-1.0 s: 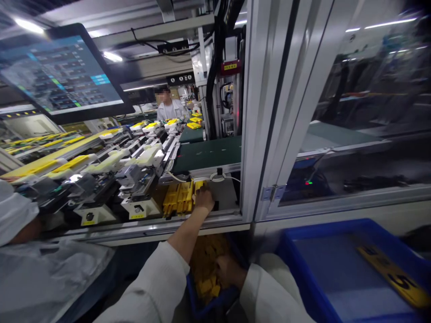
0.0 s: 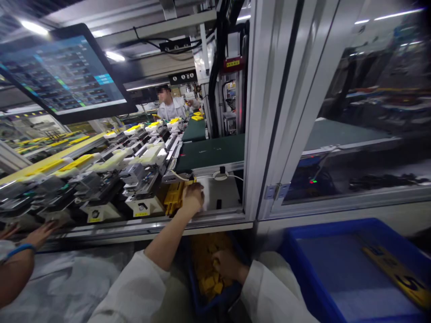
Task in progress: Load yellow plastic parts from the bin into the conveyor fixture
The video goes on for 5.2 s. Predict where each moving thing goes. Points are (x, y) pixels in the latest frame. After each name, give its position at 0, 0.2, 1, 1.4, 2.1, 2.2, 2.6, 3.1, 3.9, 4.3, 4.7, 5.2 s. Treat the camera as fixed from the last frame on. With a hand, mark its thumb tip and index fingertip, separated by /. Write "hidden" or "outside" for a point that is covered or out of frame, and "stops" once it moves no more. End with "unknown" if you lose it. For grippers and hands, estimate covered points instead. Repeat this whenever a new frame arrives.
small yellow plastic cover: hidden (217, 234) (216, 192) (215, 192) (215, 195) (215, 195) hidden hidden hidden (214, 193) (221, 192) (219, 189)
left hand: (202, 195)/(204, 190) (211, 199)/(212, 198) (215, 201)/(210, 187) stops
right hand: (216, 265)/(211, 267) (219, 236)/(215, 234) (216, 192)/(218, 190) (216, 193)/(217, 190) (219, 190)/(218, 190) (220, 190)/(218, 189) (217, 194)/(218, 190) (217, 194)/(218, 191) (209, 198)/(209, 196) (215, 194)/(212, 189) (220, 196)/(217, 187) (217, 193)/(215, 188)

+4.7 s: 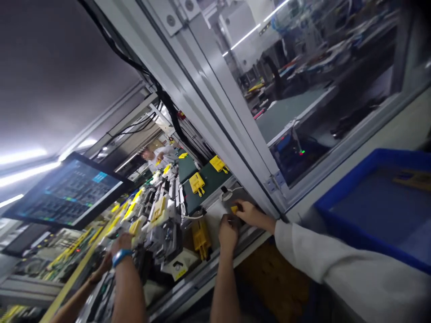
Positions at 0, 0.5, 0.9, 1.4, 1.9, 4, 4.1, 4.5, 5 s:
yellow pronged plastic housing: (218, 164) (218, 164) (192, 187) (201, 215) (223, 281) (210, 234) stops
yellow pronged plastic housing: (197, 183) (197, 183) (197, 183) (197, 183) (197, 183) (235, 257) (235, 267) (246, 286) (250, 288)
small yellow plastic cover: (235, 209) (232, 208) (231, 215) (230, 218) (218, 253) hidden hidden hidden hidden
left hand: (230, 224)/(232, 219) (215, 201)/(214, 197) (212, 185)/(202, 185) (207, 217)/(202, 212) (225, 257)/(219, 242) (227, 243)/(227, 240) (225, 251)/(226, 247) (240, 262)/(237, 251) (238, 267)/(237, 254)
right hand: (237, 213)/(230, 207) (233, 212)/(229, 209) (231, 215)/(232, 212) (234, 218)/(234, 214) (223, 249)/(221, 252) unknown

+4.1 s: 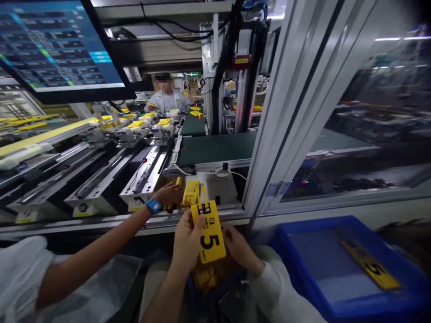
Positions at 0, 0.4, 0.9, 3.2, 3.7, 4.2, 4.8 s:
yellow pronged plastic housing: (209, 231) (216, 247) (216, 250) (188, 192) stops
yellow pronged plastic housing: hidden hidden hidden (229, 137) (229, 137) (229, 137) (216, 221)
left hand: (204, 214)/(203, 211) (215, 230)/(214, 220) (213, 234)/(214, 222) (186, 203)/(181, 195) (199, 190)/(200, 183) (227, 153)/(215, 145) (212, 205)/(210, 197)
right hand: (220, 233)/(219, 232) (228, 227)/(227, 222) (220, 225)/(220, 215) (192, 197)/(189, 201) unknown

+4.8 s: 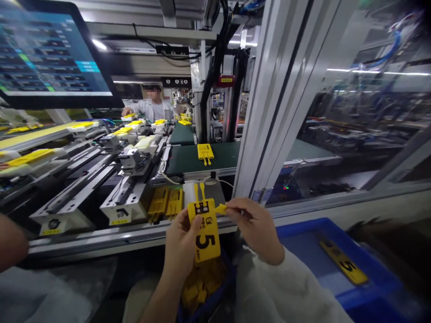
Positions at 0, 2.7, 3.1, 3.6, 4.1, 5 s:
yellow pronged plastic housing: (204, 231) (159, 201) stops
yellow pronged plastic housing: (205, 152) (193, 245) (194, 268) (195, 258) (185, 221) (175, 200)
left hand: (201, 215)/(199, 207) (192, 232)/(187, 224) (197, 248)/(195, 235) (192, 244)/(192, 237) (181, 227)/(179, 219) (203, 203)/(204, 200)
right hand: (229, 213)/(225, 210) (201, 250)/(197, 248) (206, 240)/(204, 238) (198, 240)/(192, 234) (189, 223)/(185, 215) (206, 200)/(205, 201)

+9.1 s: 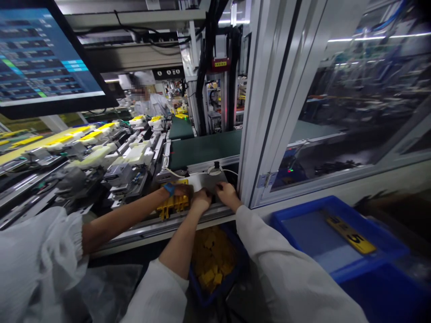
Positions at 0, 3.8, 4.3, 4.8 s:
right hand: (215, 186)/(214, 186) (211, 191)/(207, 191) (215, 189)/(213, 190) unknown

